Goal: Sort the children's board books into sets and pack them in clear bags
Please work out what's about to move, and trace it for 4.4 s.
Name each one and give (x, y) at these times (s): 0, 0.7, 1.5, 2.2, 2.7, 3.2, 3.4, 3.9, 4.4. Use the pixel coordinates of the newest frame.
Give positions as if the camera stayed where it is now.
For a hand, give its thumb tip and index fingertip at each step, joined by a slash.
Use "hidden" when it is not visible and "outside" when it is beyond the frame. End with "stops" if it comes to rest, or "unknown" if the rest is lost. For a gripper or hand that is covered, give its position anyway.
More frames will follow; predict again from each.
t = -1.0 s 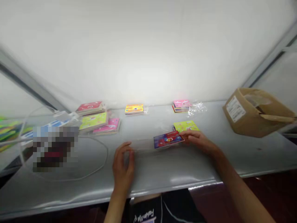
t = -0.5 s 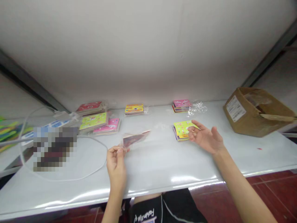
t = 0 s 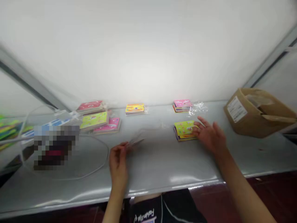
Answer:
clear plastic bag: (142, 136) (149, 143) (154, 144) (158, 150) (158, 150) (156, 151) (156, 151) (158, 152) (159, 152)
red and blue board book: (134, 144) (144, 146) (151, 146) (154, 152) (155, 152) (150, 154) (149, 155) (142, 160) hidden
lime green board book: (186, 128) (186, 128) (190, 123) (190, 128) (181, 133) (169, 140) (166, 141) (158, 149) (157, 152)
left hand: (125, 148)/(125, 149) (136, 152)/(132, 149) (149, 155)/(137, 140) (151, 161)/(145, 146) (154, 161)/(146, 147) (154, 160)/(145, 147) (153, 160)/(146, 147) (155, 163)/(147, 148) (155, 163)/(149, 148)
right hand: (213, 122)/(198, 118) (196, 127)/(198, 123) (202, 124)/(204, 120) (201, 123)/(201, 121) (191, 126)/(190, 126) (183, 137)/(181, 136) (183, 138)/(178, 139) (181, 153)/(169, 150) (181, 149)/(171, 144)

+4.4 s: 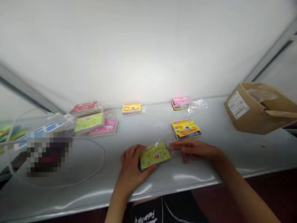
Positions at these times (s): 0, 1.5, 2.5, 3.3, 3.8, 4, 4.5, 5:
lime green board book: (155, 155) (154, 155) (154, 155) (152, 153) (152, 153) (153, 154) (145, 155) (145, 156)
yellow board book: (186, 128) hidden (177, 138) (178, 140) (172, 139) (174, 136) (164, 144) (165, 145)

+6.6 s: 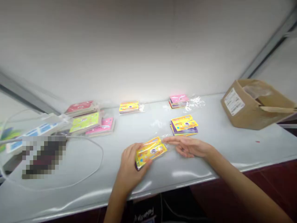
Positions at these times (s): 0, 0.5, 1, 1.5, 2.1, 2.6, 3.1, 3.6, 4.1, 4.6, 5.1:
yellow board book: (151, 152) (152, 152) (151, 151) (151, 151) (151, 152) (150, 152) (150, 151) (150, 151) (150, 152) (147, 152) (143, 154)
yellow board book: (184, 123) (184, 123) (184, 123) (180, 124) (180, 124) (184, 120) (185, 118) (175, 132) (173, 133) (167, 135) (162, 138)

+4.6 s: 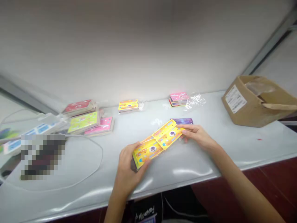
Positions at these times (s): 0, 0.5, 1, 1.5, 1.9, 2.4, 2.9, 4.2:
yellow board book: (168, 134) (162, 138) (157, 148) (153, 153) (153, 154) (154, 153) (149, 150) (148, 151)
left hand: (147, 160)/(140, 146) (147, 159)/(139, 144) (148, 162)/(141, 146) (149, 163)/(144, 147) (152, 164)/(146, 146) (152, 164)/(145, 144) (148, 159)/(139, 142) (147, 161)/(138, 143)
right hand: (181, 133)/(175, 128) (183, 133)/(174, 129) (181, 140)/(171, 141) (178, 144)/(167, 143) (178, 146)/(167, 143) (177, 145)/(166, 142) (211, 183)/(187, 168) (199, 133)/(195, 132)

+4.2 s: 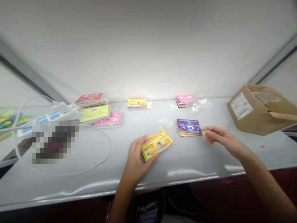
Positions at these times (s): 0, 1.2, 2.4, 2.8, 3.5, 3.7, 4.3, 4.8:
yellow board book: (156, 145) (158, 147) (145, 155) hidden hidden hidden hidden hidden
purple board book: (189, 126) (198, 128) (161, 144) (160, 145) (155, 140) (155, 140) (157, 142) (159, 144)
purple board book: hidden (183, 122) (183, 122) (183, 122) (183, 122) (187, 120) (207, 106) (204, 118)
left hand: (155, 155)/(147, 137) (155, 157)/(149, 139) (156, 158)/(148, 138) (158, 157)/(151, 137) (152, 150)/(142, 134) (152, 150)/(142, 134) (153, 152)/(145, 135) (157, 155)/(150, 137)
right hand: (207, 133)/(201, 132) (208, 117)/(209, 118) (172, 125)/(172, 133) (174, 129)/(171, 136) (193, 122)/(196, 123) unknown

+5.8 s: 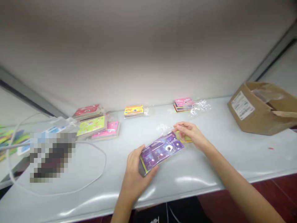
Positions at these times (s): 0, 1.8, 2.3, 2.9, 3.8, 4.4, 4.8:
purple board book: (167, 147) (156, 156) (155, 156) (156, 156) (158, 155) (158, 156) (156, 154)
lime green board book: (185, 136) (185, 136) (192, 124) (202, 115) (182, 113) (179, 130) hidden
right hand: (177, 127)/(174, 128) (196, 126)/(194, 123) (199, 116)/(201, 112) (201, 115)/(201, 112) (190, 120)/(190, 116) (187, 121)/(186, 123) unknown

